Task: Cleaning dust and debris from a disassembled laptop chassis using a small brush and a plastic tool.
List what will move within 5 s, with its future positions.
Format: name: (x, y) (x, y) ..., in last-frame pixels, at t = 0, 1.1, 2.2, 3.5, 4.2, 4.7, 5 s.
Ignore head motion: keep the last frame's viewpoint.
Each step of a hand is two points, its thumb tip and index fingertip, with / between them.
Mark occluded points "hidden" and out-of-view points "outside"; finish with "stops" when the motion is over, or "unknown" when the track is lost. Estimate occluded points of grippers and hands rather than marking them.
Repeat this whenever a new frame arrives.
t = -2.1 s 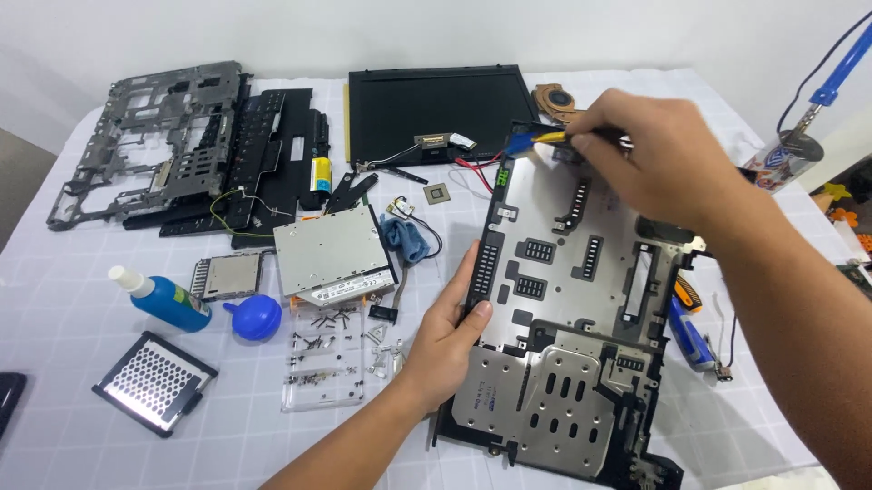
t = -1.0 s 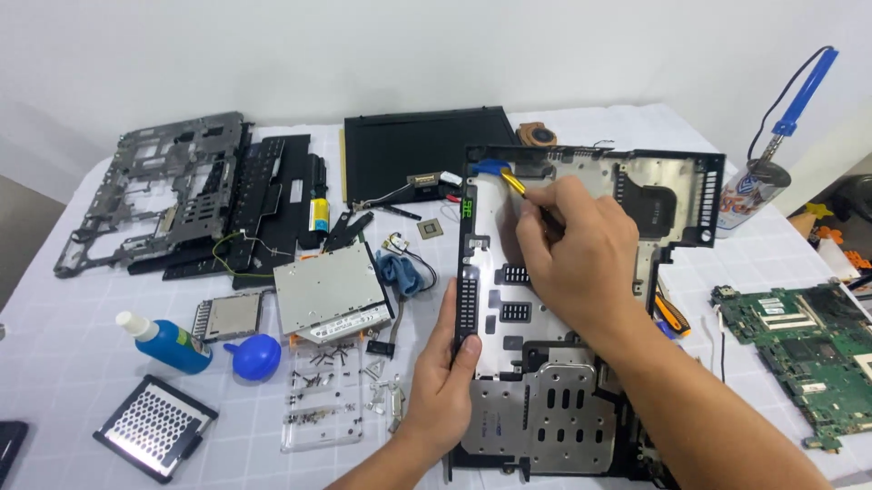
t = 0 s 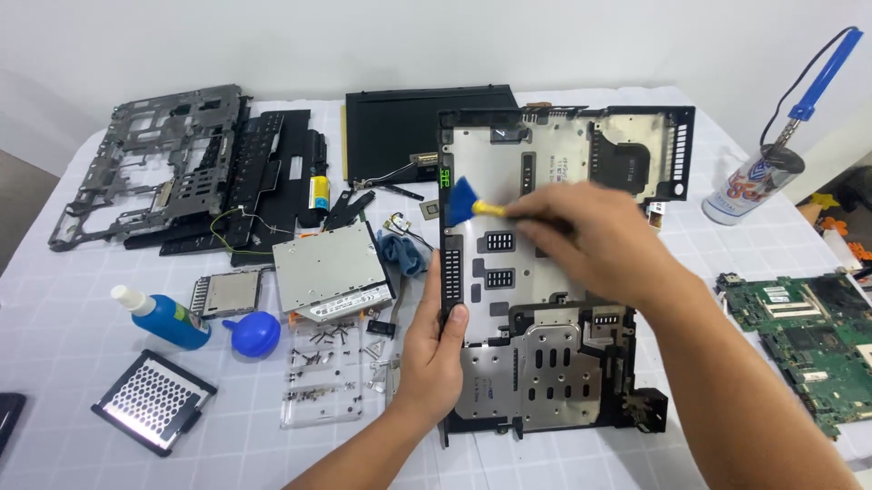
black and silver laptop bottom case: (545, 272) (531, 197) (593, 188) (670, 249) (657, 241) (655, 252) (662, 247)
small blue and yellow fan brush: (490, 210) (561, 201) (591, 145) (701, 102) (704, 94) (626, 172) (675, 129)
left hand: (460, 308)/(434, 255) (469, 290)/(460, 260) (557, 162)/(486, 11) (576, 101)/(708, 31) (596, 112)/(695, 29) (596, 116)/(695, 35) (619, 112)/(709, 36)
right hand: (525, 231)/(510, 215) (593, 213)/(579, 203) (614, 171)/(617, 145) (737, 128)/(720, 107) (744, 127)/(727, 114) (672, 199)/(663, 174) (715, 161)/(710, 135)

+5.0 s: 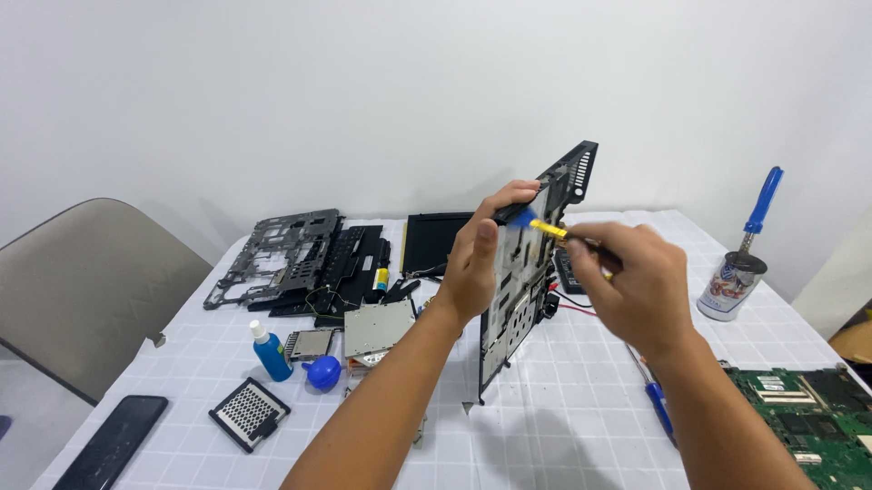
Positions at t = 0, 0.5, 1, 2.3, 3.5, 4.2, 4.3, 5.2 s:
small blue and yellow fan brush: (549, 229) (528, 250) (547, 216) (581, 173) (569, 193) (584, 192) (560, 213) (570, 196)
left hand: (484, 217)/(536, 193) (489, 217)/(537, 193) (480, 217)/(529, 192) (486, 215)/(533, 193) (486, 215)/(536, 193) (503, 220)/(551, 199) (503, 219)/(551, 198) (489, 220)/(537, 197)
right hand: (570, 243)/(567, 232) (548, 260)/(542, 247) (570, 230)/(564, 219) (594, 183)/(590, 181) (581, 201)/(578, 196) (595, 208)/(590, 199) (573, 230)/(571, 219) (581, 211)/(576, 203)

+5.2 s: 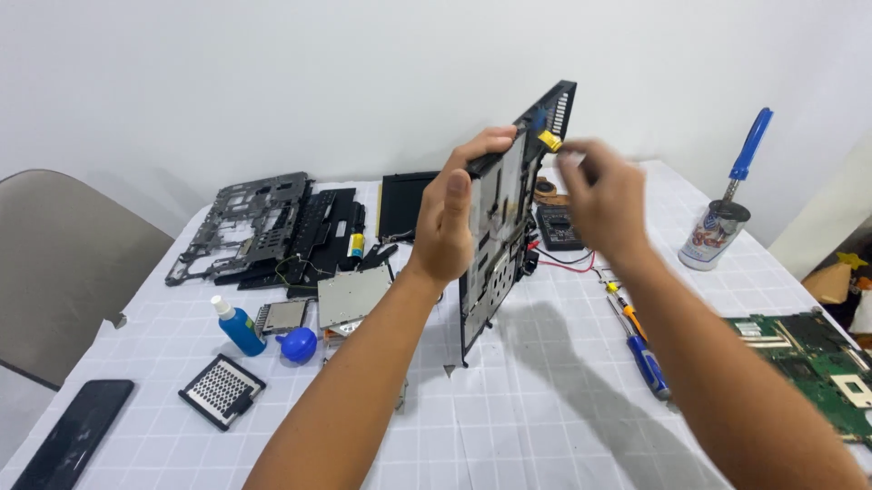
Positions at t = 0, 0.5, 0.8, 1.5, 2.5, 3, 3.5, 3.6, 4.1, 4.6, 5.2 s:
small blue and yellow fan brush: (550, 142) (550, 167) (515, 200) (527, 178) (536, 196) (485, 279) (492, 278) (484, 293) (521, 225) (526, 231) (488, 298)
left hand: (455, 168)/(511, 140) (467, 171)/(520, 139) (460, 168)/(513, 137) (439, 162)/(494, 131) (454, 165)/(507, 135) (435, 163)/(485, 132) (451, 165)/(500, 133) stops
right hand: (562, 157)/(557, 149) (561, 184)/(556, 177) (534, 217)/(526, 204) (539, 188)/(531, 182) (550, 211)/(540, 202) (499, 291)/(486, 278) (508, 288)/(498, 278) (502, 302)/(492, 292) (532, 244)/(528, 232) (539, 243)/(534, 232) (497, 317)/(488, 301)

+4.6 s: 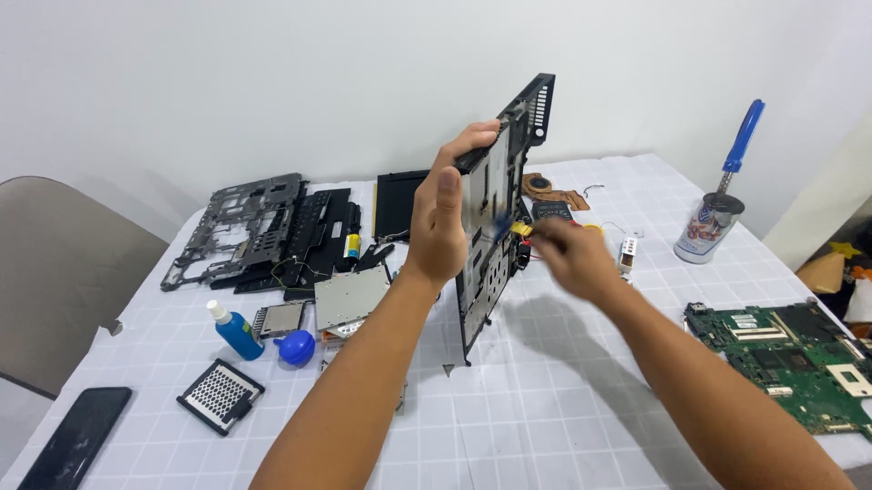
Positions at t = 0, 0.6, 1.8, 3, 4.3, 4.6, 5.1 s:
black and silver laptop bottom case: (493, 218) (494, 214) (489, 217) (474, 197) (475, 222) (476, 227) (484, 243)
small blue and yellow fan brush: (522, 230) (484, 299) (498, 298) (549, 325) (539, 349) (489, 292) (405, 196)
left hand: (444, 167)/(494, 134) (445, 166)/(493, 133) (431, 167)/(481, 133) (358, 211)/(350, 205) (423, 273)/(418, 271) (424, 283)/(417, 277) (431, 284)/(425, 275)
right hand: (535, 242)/(530, 230) (494, 317)/(485, 301) (510, 316)/(509, 304) (590, 252)/(576, 238) (539, 343)/(532, 339) (528, 325)/(500, 317) (388, 200)/(377, 191)

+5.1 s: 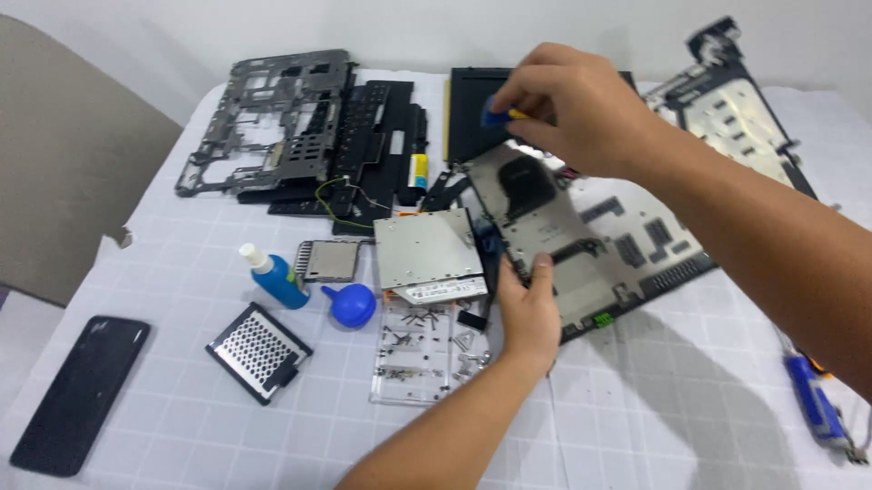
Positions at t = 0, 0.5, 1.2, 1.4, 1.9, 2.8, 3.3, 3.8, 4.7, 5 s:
black and silver laptop bottom case: (634, 211) (626, 201) (642, 205) (638, 202) (649, 210) (820, 327) (791, 311) (705, 258) (673, 297) (635, 297)
small blue and yellow fan brush: (516, 114) (348, 325) (330, 378) (340, 361) stops
left hand: (540, 255)/(526, 236) (552, 248)/(528, 251) (544, 249)/(517, 241) (549, 256)/(502, 255) (543, 259)/(527, 240) (648, 317)/(636, 297) (638, 323)/(642, 309) (589, 282)/(574, 266) (545, 235)/(503, 237) (500, 234)/(534, 235)
right hand: (512, 127)/(498, 110) (338, 313)/(318, 331) (339, 395)/(312, 403) (419, 369)/(379, 364) (849, 227)/(866, 203) outside outside outside (845, 269)/(831, 235) (782, 290)/(778, 252)

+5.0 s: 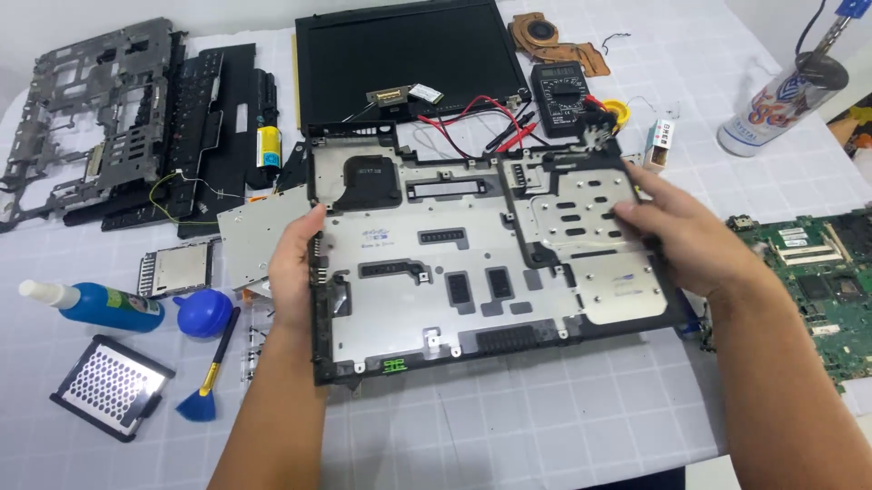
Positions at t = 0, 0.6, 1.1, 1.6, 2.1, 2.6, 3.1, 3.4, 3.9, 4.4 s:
black and silver laptop bottom case: (488, 245) (479, 256) (488, 261) (509, 268) stops
left hand: (323, 210)/(371, 202) (342, 221)/(381, 220) (355, 212)/(327, 178) (411, 235)/(374, 182) (426, 247)/(408, 198) (477, 291)/(451, 229) (481, 300)/(457, 239) (478, 303)/(456, 244) (425, 239)/(419, 216) (348, 214)/(351, 237)
right hand: (619, 208)/(621, 168) (592, 232)/(585, 186) (600, 229)/(593, 188) (612, 226)/(609, 179) (601, 232)/(608, 182) (502, 294)/(503, 227) (505, 297)/(505, 245) (612, 194)/(624, 149) (521, 212)/(526, 185) (522, 195)/(534, 167)

